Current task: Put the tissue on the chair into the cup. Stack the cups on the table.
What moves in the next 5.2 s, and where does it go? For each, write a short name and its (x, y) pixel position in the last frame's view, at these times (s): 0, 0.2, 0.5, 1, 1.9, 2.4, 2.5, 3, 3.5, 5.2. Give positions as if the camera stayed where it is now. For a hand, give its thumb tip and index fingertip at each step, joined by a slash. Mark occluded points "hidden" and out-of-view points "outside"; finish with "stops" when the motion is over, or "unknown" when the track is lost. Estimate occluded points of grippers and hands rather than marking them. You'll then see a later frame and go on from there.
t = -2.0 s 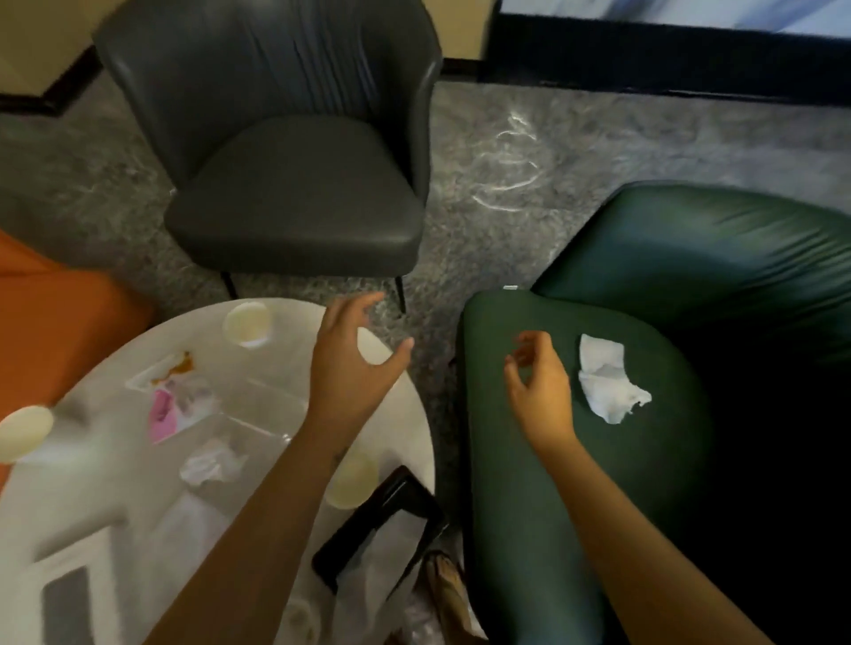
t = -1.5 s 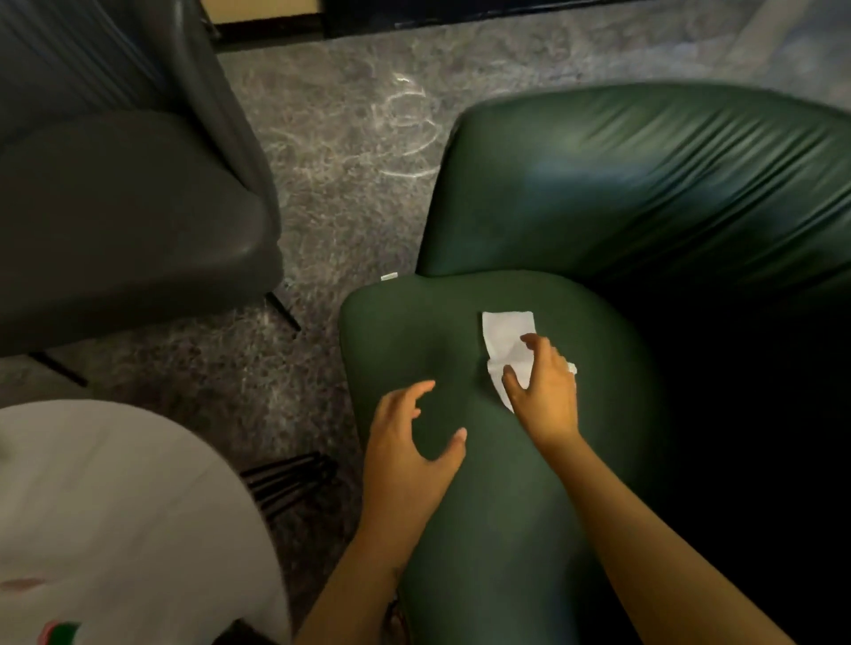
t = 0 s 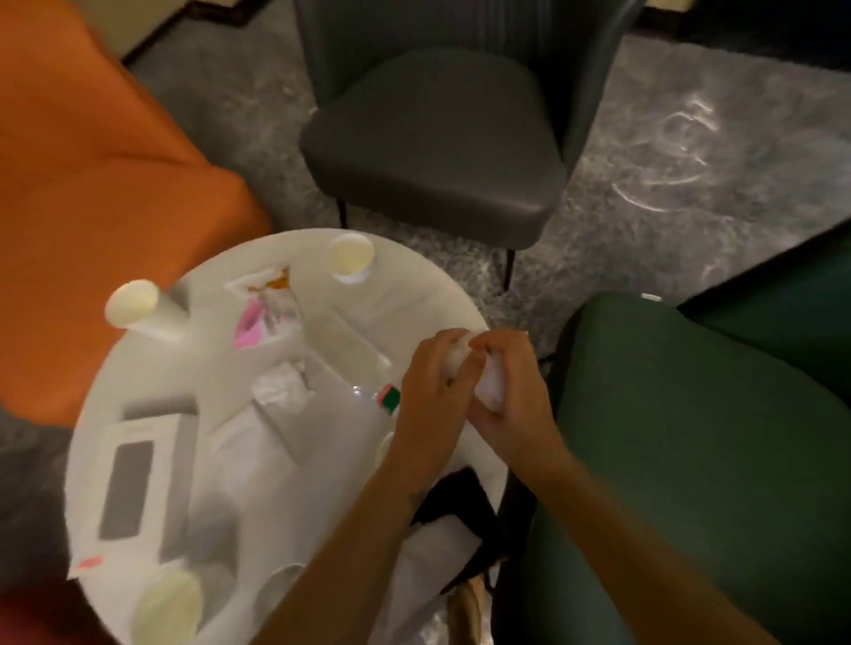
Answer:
white tissue: (479, 372) (379, 394) (252, 436) (227, 477) (279, 590) (284, 595) (284, 598) (284, 589) (289, 601) (289, 601)
paper cup stuffed with tissues: (281, 593) (281, 593) (281, 593) (281, 593) (281, 593) (297, 597) (301, 591) (299, 582) stops
white paper cup: (173, 606) (173, 606) (173, 606) (173, 606) (173, 606) (173, 606) (173, 606) (173, 606) (173, 606) (200, 353)
white paper cup: (386, 450) (386, 450) (386, 450) (386, 450) (386, 450) (386, 450) (386, 450) (386, 450) (386, 450) (137, 376)
right hand: (451, 382)/(467, 338) (344, 417)/(353, 365) (226, 478)/(214, 399) (185, 504)/(199, 471) (285, 610)/(260, 603) outside/(284, 628) outside/(286, 632) outside/(281, 621) (269, 542)/(263, 499) (122, 377)/(150, 287)

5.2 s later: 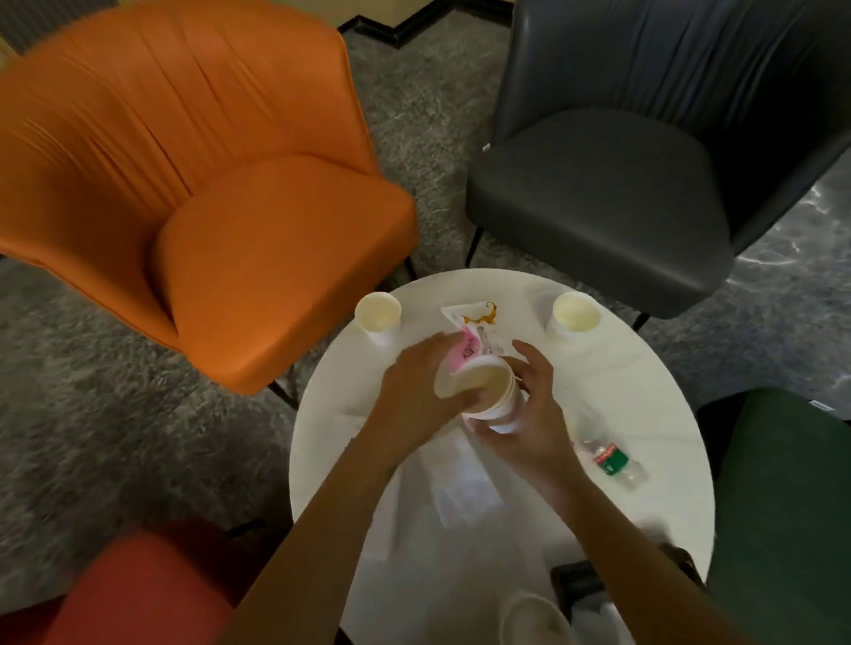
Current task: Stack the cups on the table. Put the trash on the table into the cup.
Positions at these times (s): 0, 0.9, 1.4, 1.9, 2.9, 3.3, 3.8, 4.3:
white paper cup: (487, 387) (471, 360) hidden hidden hidden hidden hidden hidden
white paper cup: (503, 414) (473, 383) hidden hidden hidden hidden hidden hidden
white paper cup: (379, 318) (453, 318) (487, 337) (492, 352) hidden hidden hidden hidden
white paper cup: (574, 317) (574, 317) (574, 317) (569, 311) (421, 361) (424, 364) (426, 372) (426, 372)
crumpled white tissue: (489, 421) (489, 421) (489, 421) (489, 421) (476, 416) (479, 434) (457, 484) (503, 500)
flat white napkin: (460, 481) (460, 481) (460, 481) (460, 481) (460, 481) (460, 481) (455, 505) (496, 515)
left hand: (491, 384)/(466, 330) (463, 328)/(448, 263) (503, 364)/(491, 304) (511, 377)/(477, 331) (448, 375)/(399, 346) (456, 381)/(392, 343) (426, 417)/(396, 392) (435, 518)/(415, 488)
right hand: (456, 402)/(512, 336) (449, 383)/(492, 325) (471, 354)/(509, 306) (545, 317)/(586, 274) (484, 416)/(473, 381) (488, 428)/(473, 411) (452, 498)/(453, 485) (494, 492)/(488, 491)

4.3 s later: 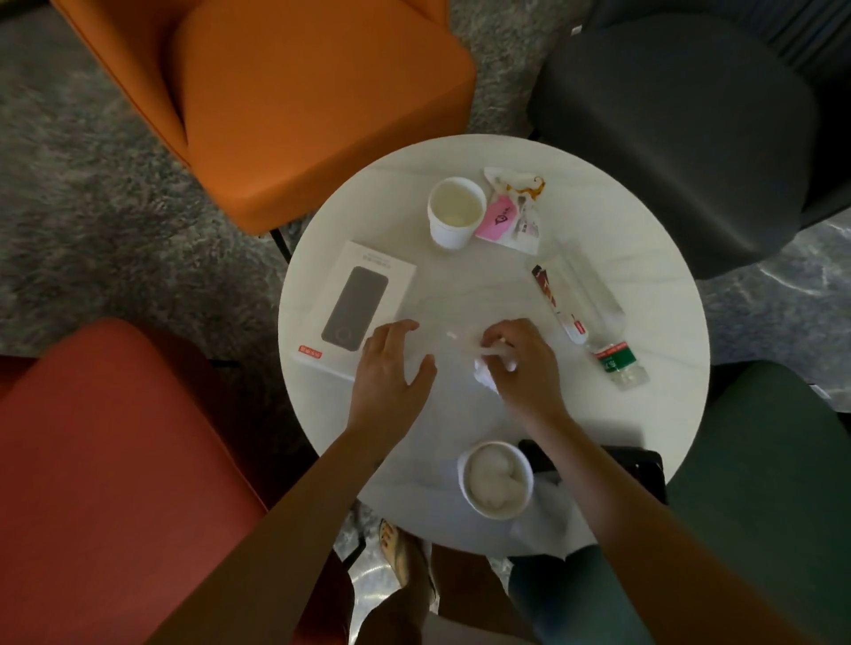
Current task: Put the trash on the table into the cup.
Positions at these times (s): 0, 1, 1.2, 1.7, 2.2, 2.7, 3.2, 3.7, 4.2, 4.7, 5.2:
paper cup stuffed with tissues: (496, 479) (489, 464) (480, 411) (471, 353) (465, 160) (453, 211) (458, 205) stops
crumpled white tissue: (497, 364) (475, 441) (471, 391) hidden hidden hidden hidden hidden hidden hidden hidden
flat white napkin: (487, 374) (472, 456) (468, 401) (466, 339) (472, 124) (451, 193) (459, 188) stops
pink and white snack wrapper: (512, 210) (512, 210) (512, 210) (512, 210) (512, 210) (512, 210) (505, 213) (511, 209) (577, 291) (598, 428) (562, 473)
white product box: (356, 309) (356, 309) (356, 309) (356, 309) (356, 309) (356, 309) (365, 290) (383, 347) (421, 387) (474, 430) (497, 448)
black plastic tray with tissue: (605, 485) (605, 485) (605, 485) (605, 485) (605, 485) (605, 485) (605, 485) (605, 485) (605, 485) (605, 485) (552, 475)
left hand: (429, 353)/(414, 321) (445, 470)/(470, 421) (452, 442)/(465, 382) (437, 378)/(438, 324) (424, 275)/(425, 227) (409, 273)/(404, 233) (397, 274)/(330, 241) (400, 311)/(340, 310) (435, 360)/(391, 358) (508, 404)/(462, 377) (529, 431)/(486, 402)
right hand: (493, 350)/(487, 346) (486, 500)/(476, 473) (473, 454)/(461, 427) (469, 389)/(462, 366) (473, 207)/(474, 167) (452, 259)/(455, 222) (506, 198)/(543, 176) (508, 193)/(555, 155) (568, 283)/(638, 259) (609, 447)/(632, 386) (566, 484)/(577, 421)

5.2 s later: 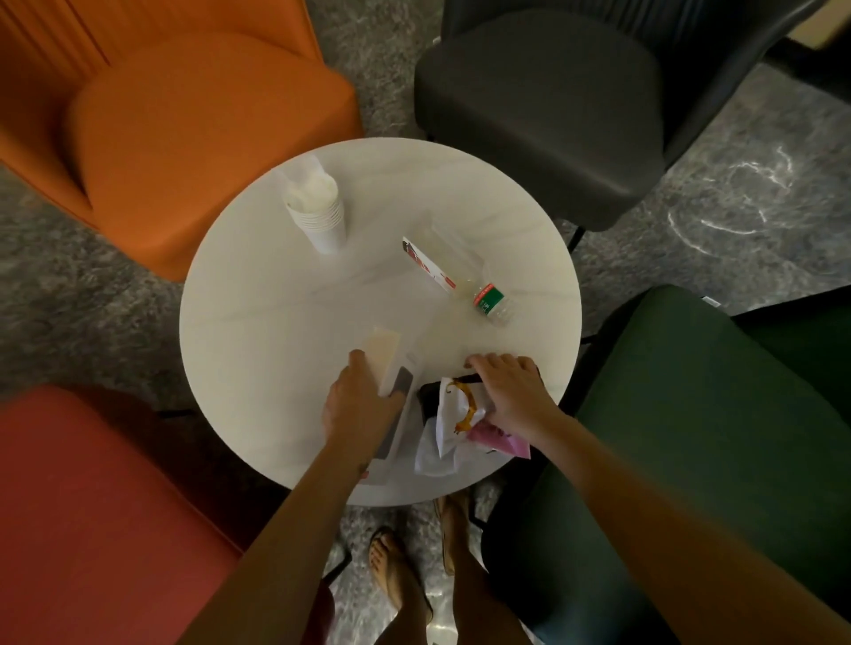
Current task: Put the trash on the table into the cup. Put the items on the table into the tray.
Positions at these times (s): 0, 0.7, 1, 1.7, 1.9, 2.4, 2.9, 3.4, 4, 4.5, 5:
paper cup stuffed with tissues: (314, 199) (314, 199) (314, 199) (314, 199) (314, 199) (314, 199) (318, 207) (352, 241) (375, 267) stops
flat white napkin: (310, 184) (310, 184) (310, 184) (310, 184) (310, 184) (310, 184) (312, 193) (345, 226) (372, 254) stops
pink and white snack wrapper: (473, 419) (470, 356) (436, 371) (395, 368) (358, 359) (306, 313) (318, 318) (322, 333) (346, 338) (352, 337) (340, 325)
white product box: (388, 402) (373, 399) (357, 406) (321, 394) (268, 325) (216, 279) (243, 282) (247, 281) (270, 283) (283, 281) (256, 264)
black plastic tray with tissue: (459, 420) (449, 385) (416, 399) (372, 393) (330, 381) (280, 332) (289, 331) (292, 338) (315, 347) (323, 346) (305, 333)
clear plastic bottle: (455, 266) (455, 266) (455, 266) (455, 266) (455, 266) (455, 266) (455, 266) (455, 266) (455, 266) (447, 243) (437, 215)
left hand: (405, 376)/(367, 362) (379, 360)/(339, 350) (387, 348)/(346, 359) (366, 360)/(330, 355) (326, 344)/(277, 338) (280, 298)/(207, 284) (295, 300)/(206, 269) (303, 312)/(211, 266) (327, 319)/(237, 268) (337, 318)/(254, 267) (318, 297)/(218, 251)
right hand: (466, 422)/(467, 365) (440, 357)/(455, 360) (406, 363)/(423, 375) (409, 367)/(434, 339) (428, 339)/(459, 300) (344, 235)/(344, 191) (328, 224)/(327, 225) (376, 276)/(370, 265) (434, 297)/(443, 247) (479, 311)/(490, 271) (420, 239)/(429, 215)

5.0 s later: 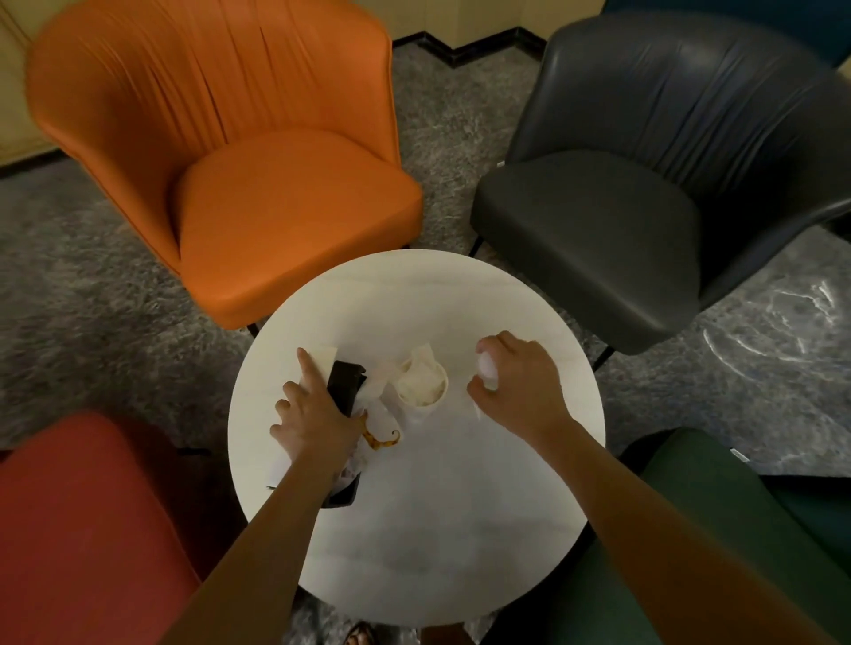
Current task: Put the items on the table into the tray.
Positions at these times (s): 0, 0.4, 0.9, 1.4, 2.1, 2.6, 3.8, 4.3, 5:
paper cup stuffed with tissues: (420, 383) (420, 383) (420, 383) (426, 374) (506, 336) (486, 364) (434, 381) stops
flat white napkin: (420, 372) (420, 372) (420, 370) (425, 361) (510, 316) (491, 346) (435, 368) stops
pink and white snack wrapper: (378, 428) (376, 433) (376, 438) (379, 426) (411, 404) (392, 441) (390, 409) (388, 447) (373, 450)
white product box: (319, 366) (318, 369) (318, 375) (321, 359) (361, 296) (344, 340) (340, 325) (344, 365) (308, 382)
black plastic tray with tissue: (344, 430) (343, 435) (343, 440) (346, 426) (371, 393) (354, 433) (357, 402) (357, 438) (345, 454)
clear plastic bottle: (489, 379) (478, 459) (496, 494) (491, 486) (490, 438) (476, 454) (473, 434) (492, 379) (509, 369)
left hand: (365, 402)/(291, 349) (364, 405)/(292, 354) (363, 410)/(293, 359) (367, 398)/(294, 343) (405, 361)/(337, 261) (383, 402)/(315, 315) (378, 374)/(315, 304) (380, 412)/(321, 344) (357, 421)/(287, 370)
right hand: (466, 375)/(478, 354) (435, 406)/(437, 383) (440, 425)/(430, 397) (440, 415)/(437, 395) (492, 375)/(507, 334) (476, 391)/(490, 372) (449, 371)/(455, 367) (482, 344)/(498, 341) (435, 366)/(435, 338)

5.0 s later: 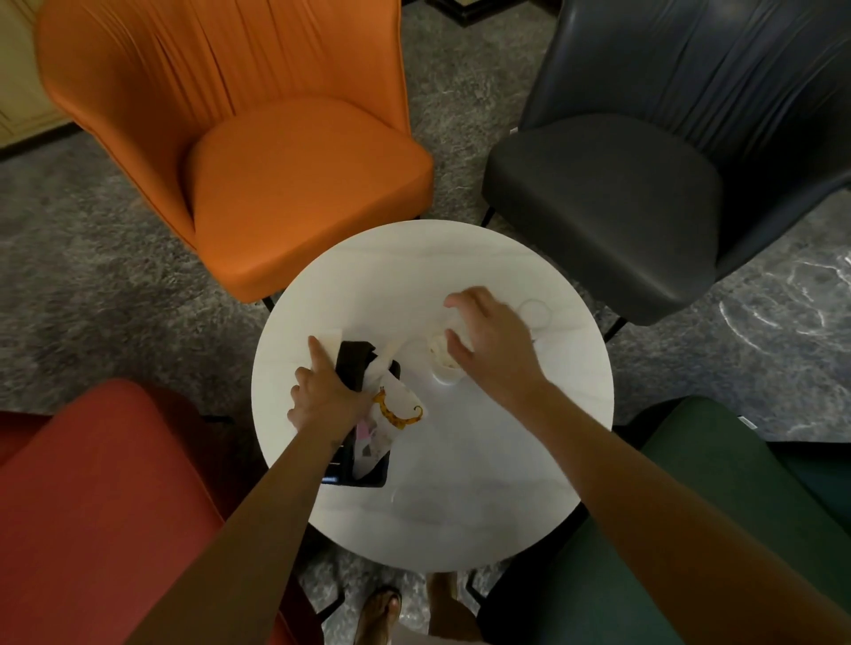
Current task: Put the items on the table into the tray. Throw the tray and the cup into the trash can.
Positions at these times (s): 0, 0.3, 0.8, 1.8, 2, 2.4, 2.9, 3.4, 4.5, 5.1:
paper cup stuffed with tissues: (444, 350) (450, 348) (451, 348) outside hidden hidden hidden hidden hidden hidden
flat white napkin: (444, 339) (452, 334) (452, 333) outside hidden hidden hidden hidden hidden hidden
pink and white snack wrapper: (390, 412) (377, 422) (382, 427) (542, 419) outside hidden hidden hidden hidden hidden
white product box: (327, 348) (310, 360) (313, 370) (571, 188) outside hidden hidden hidden hidden hidden
black plastic tray with tissue: (363, 415) (350, 425) (353, 433) (494, 370) outside hidden hidden hidden hidden hidden
left hand: (375, 385)/(306, 337) (359, 398)/(291, 350) (361, 412)/(298, 361) (542, 358)/(536, 97) outside unknown
right hand: (449, 331)/(448, 304) (456, 376)/(458, 357) (454, 385)/(458, 373) (786, 412)/(848, 365) outside unknown

